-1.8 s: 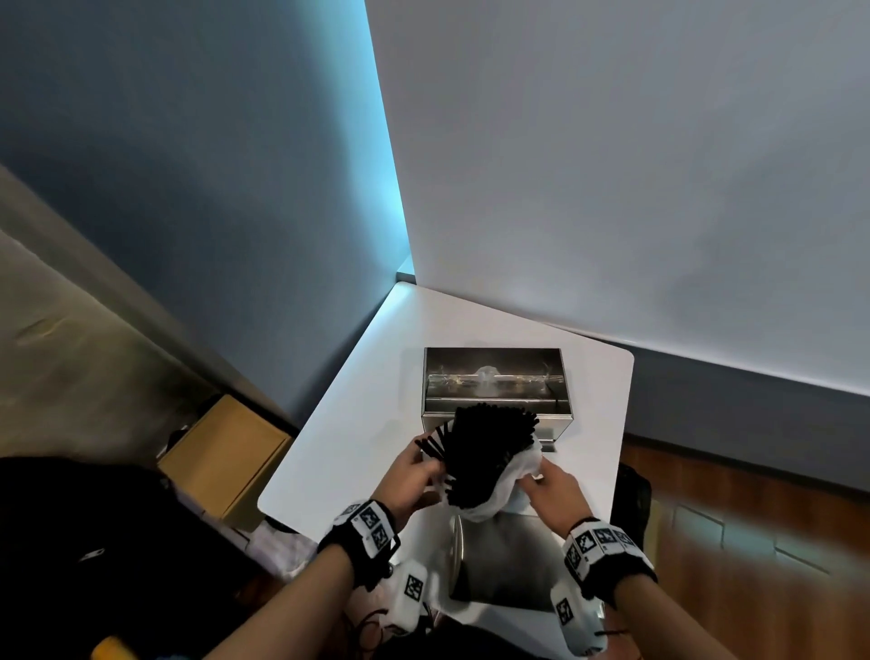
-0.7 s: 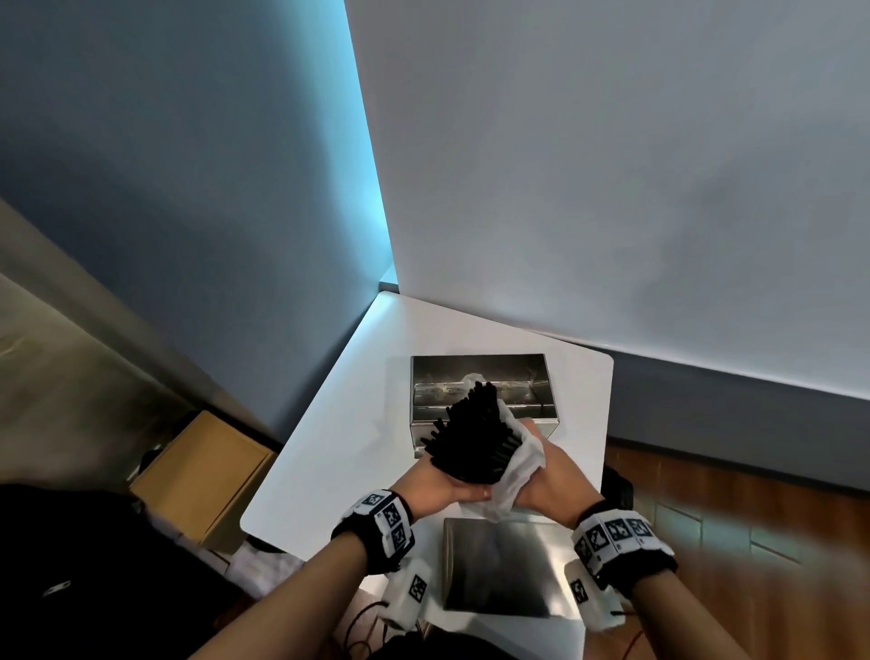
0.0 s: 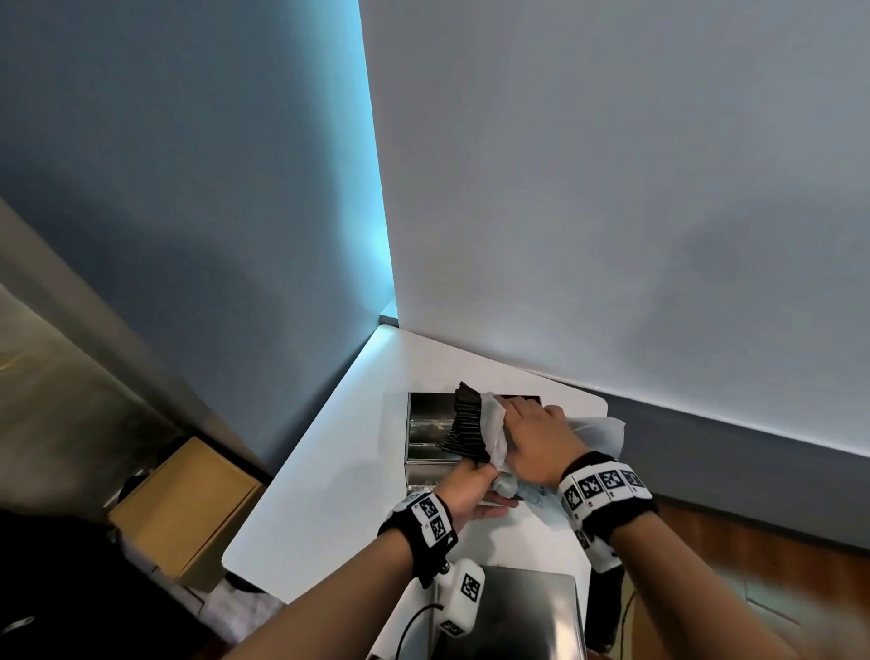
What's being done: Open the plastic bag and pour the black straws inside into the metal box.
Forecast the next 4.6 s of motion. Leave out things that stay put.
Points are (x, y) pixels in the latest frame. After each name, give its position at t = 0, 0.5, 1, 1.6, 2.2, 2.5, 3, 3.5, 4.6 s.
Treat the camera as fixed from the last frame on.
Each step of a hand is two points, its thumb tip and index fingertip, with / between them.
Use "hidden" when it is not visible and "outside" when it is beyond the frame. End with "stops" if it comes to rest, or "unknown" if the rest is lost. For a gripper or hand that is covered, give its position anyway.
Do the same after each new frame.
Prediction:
translucent white plastic bag: (541, 456) (536, 453) (538, 450) (534, 449) (513, 431) (513, 432) (508, 428) (504, 423) (483, 402)
left hand: (504, 463)/(508, 469) (489, 465)/(494, 461) (446, 389)/(448, 387) (466, 393)/(476, 407) (450, 398)/(452, 408) (450, 397)/(453, 408) (452, 392)/(458, 409) (452, 396)/(457, 410) (438, 397)/(444, 414)
right hand: (500, 451)/(494, 395) (499, 468)/(496, 394) (496, 461)/(491, 397) (493, 467)/(489, 401) (484, 467)/(481, 407) (486, 466)/(477, 410) (493, 431)/(485, 395) (513, 414)/(533, 381) (504, 367)/(534, 339)

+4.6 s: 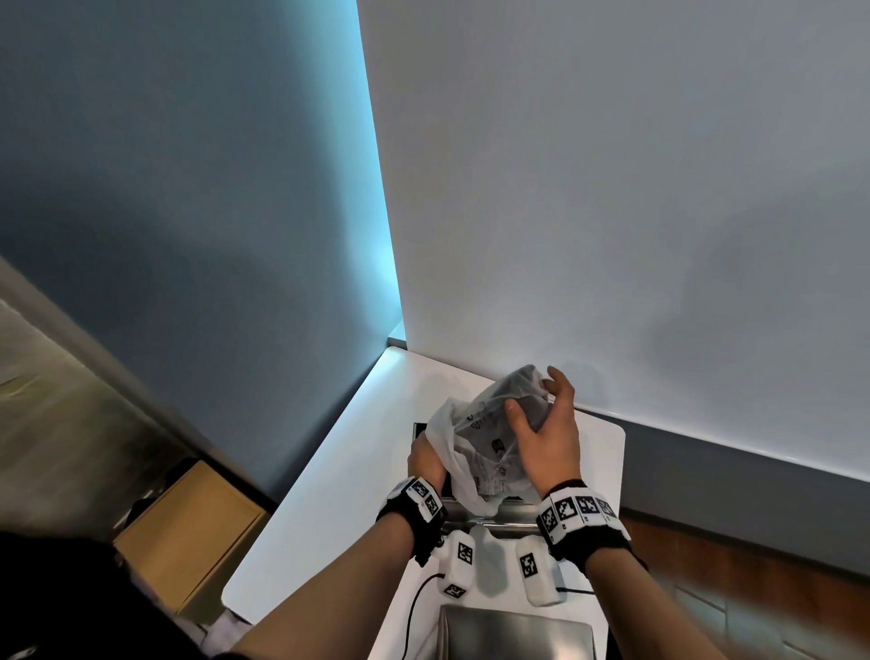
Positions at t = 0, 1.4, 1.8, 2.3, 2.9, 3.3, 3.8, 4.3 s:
translucent white plastic bag: (489, 440) (486, 451) (512, 471) (484, 454) (491, 461) (517, 464) (488, 445) (478, 443)
bundle of black straws: (483, 452) (482, 459) (494, 472) (482, 462) (488, 467) (503, 469) (484, 461) (476, 459)
left hand: (444, 428)/(451, 445) (452, 439)/(456, 442) (453, 436)/(453, 449) (460, 443)/(456, 454) (457, 444)/(461, 457) (471, 442)/(465, 455) (451, 442)/(457, 453) (449, 444)/(450, 449)
right hand: (512, 403)/(544, 372) (512, 410)/(517, 381) (521, 480)/(550, 421) (488, 443)/(509, 399) (513, 429)/(514, 413) (514, 484)/(552, 426) (497, 445)/(513, 409) (489, 425)/(497, 409)

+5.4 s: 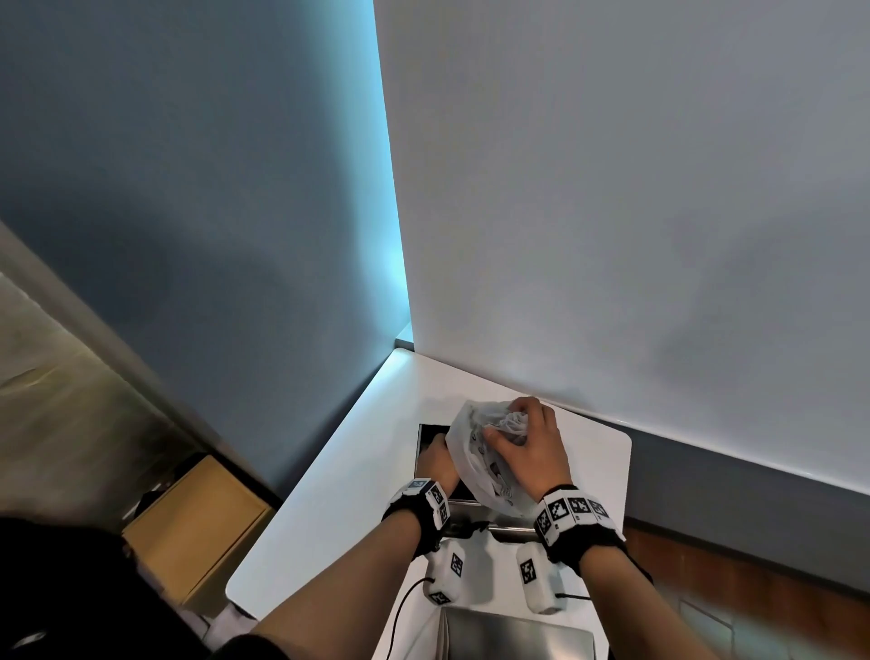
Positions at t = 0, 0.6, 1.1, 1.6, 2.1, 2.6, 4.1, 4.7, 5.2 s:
translucent white plastic bag: (489, 452) (501, 460) (490, 444) (496, 456) (499, 464) (510, 447) (508, 427) (551, 423) (620, 426)
bundle of black straws: (481, 467) (487, 471) (479, 467) (478, 471) (481, 471) (486, 466) (487, 462) (500, 461) (517, 463)
left hand: (468, 439)/(462, 455) (463, 438)/(453, 451) (464, 442)/(457, 451) (488, 513)/(465, 429) (499, 511)/(478, 426) (495, 482)/(470, 439) (498, 496)/(467, 421) stops
right hand: (487, 433)/(508, 412) (500, 455)/(525, 424) (492, 438)/(507, 407) (489, 459)/(497, 418) (515, 481)/(502, 432) (544, 459)/(524, 419) (511, 424)/(517, 431) (565, 416)/(556, 419) (641, 427)/(625, 430)

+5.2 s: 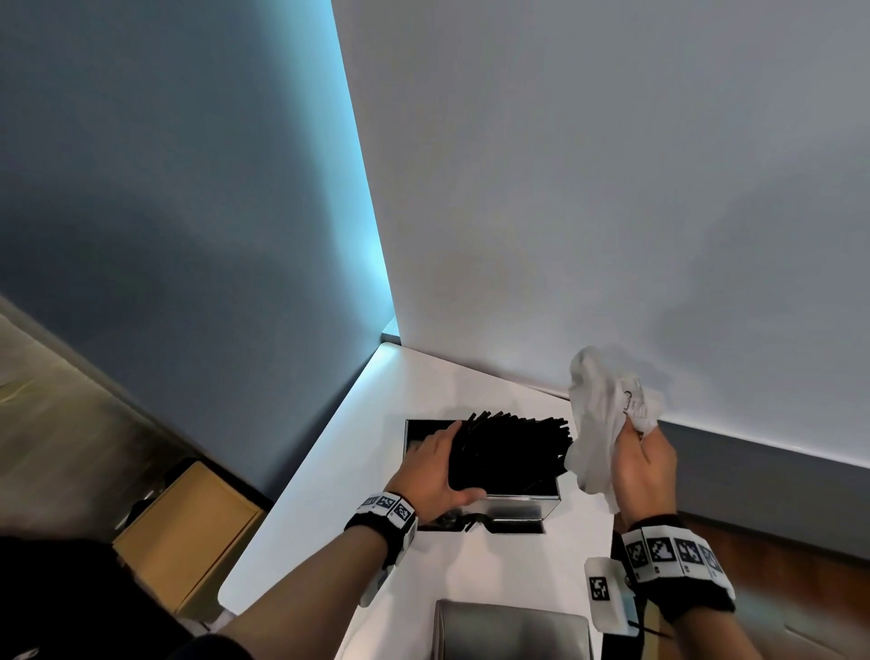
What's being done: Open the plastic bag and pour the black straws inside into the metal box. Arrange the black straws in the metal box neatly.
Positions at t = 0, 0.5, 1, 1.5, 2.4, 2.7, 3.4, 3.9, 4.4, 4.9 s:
translucent white plastic bag: (605, 415) (613, 419) (399, 516) (325, 565) (329, 551) (338, 551) (322, 543) stops
left hand: (483, 488)/(457, 419) (467, 468)/(452, 429) (369, 474)/(375, 477) (293, 525)/(285, 500) (265, 564)/(288, 516) (267, 565)/(287, 519) (455, 491)/(431, 425) (489, 495)/(452, 417) (487, 495)/(460, 423) (494, 501)/(465, 422)
right hand: (626, 415)/(610, 419) (649, 410)/(627, 402) (410, 491)/(397, 499) (361, 564)/(355, 547) (378, 571)/(366, 563) (410, 582)/(401, 566) (457, 523)/(449, 529) (495, 437)/(510, 419) (493, 425)/(487, 407) (513, 464)/(523, 452)

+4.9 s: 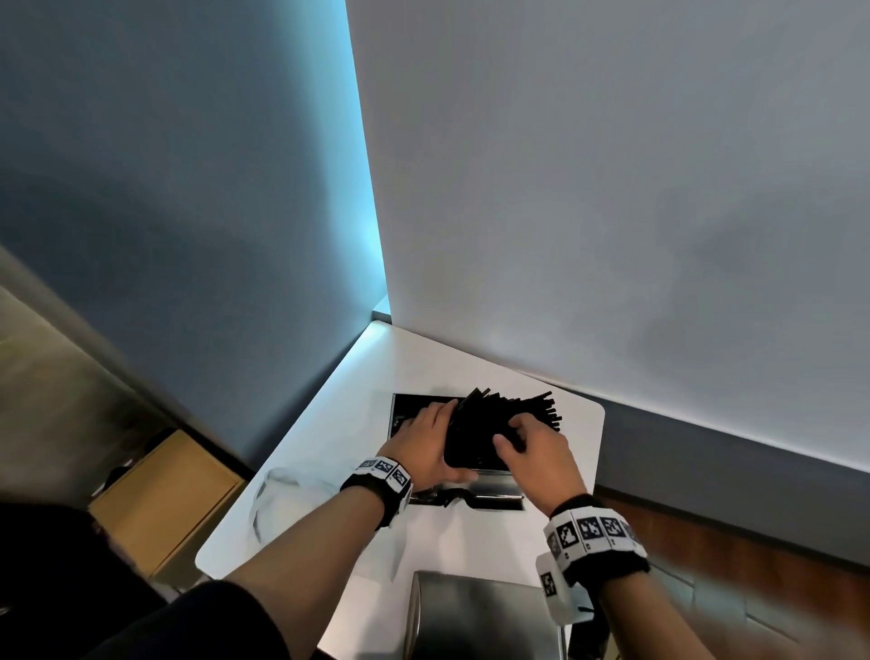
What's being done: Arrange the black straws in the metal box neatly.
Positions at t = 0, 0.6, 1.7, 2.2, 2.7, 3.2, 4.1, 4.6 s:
left hand: (477, 474)/(452, 398) (473, 467)/(454, 405) (467, 456)/(460, 399) (457, 454)/(469, 399) (458, 454)/(476, 401) (477, 459)/(456, 397) (479, 468)/(454, 396) (478, 468)/(460, 398)
right hand: (497, 438)/(508, 427) (459, 464)/(468, 449) (480, 416)/(476, 419) (482, 416)/(477, 417) (502, 392)/(509, 371) (482, 420)/(486, 396) (478, 474)/(483, 454) (489, 461)/(491, 453)

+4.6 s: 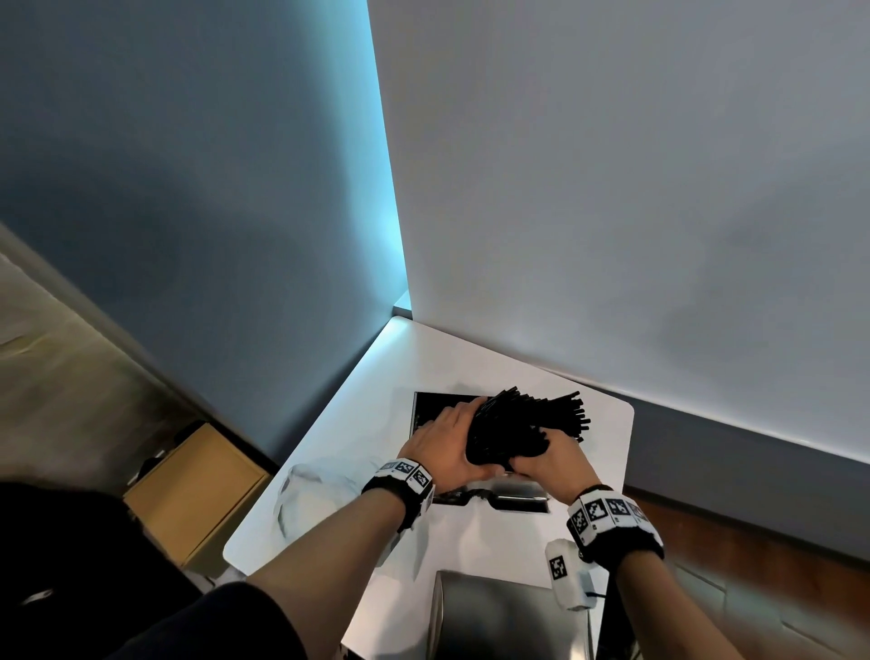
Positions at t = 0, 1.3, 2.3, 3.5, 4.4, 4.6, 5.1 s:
left hand: (502, 469)/(484, 397) (486, 461)/(504, 401) (504, 476)/(500, 408) (500, 471)/(483, 401) (518, 466)/(508, 395) (516, 466)/(504, 395) (506, 453)/(510, 397)
right hand: (514, 463)/(515, 455) (544, 423)/(540, 434) (535, 429)/(535, 410) (515, 466)/(519, 452) (551, 432)/(543, 430) (552, 428)/(542, 423) (556, 423)/(544, 424)

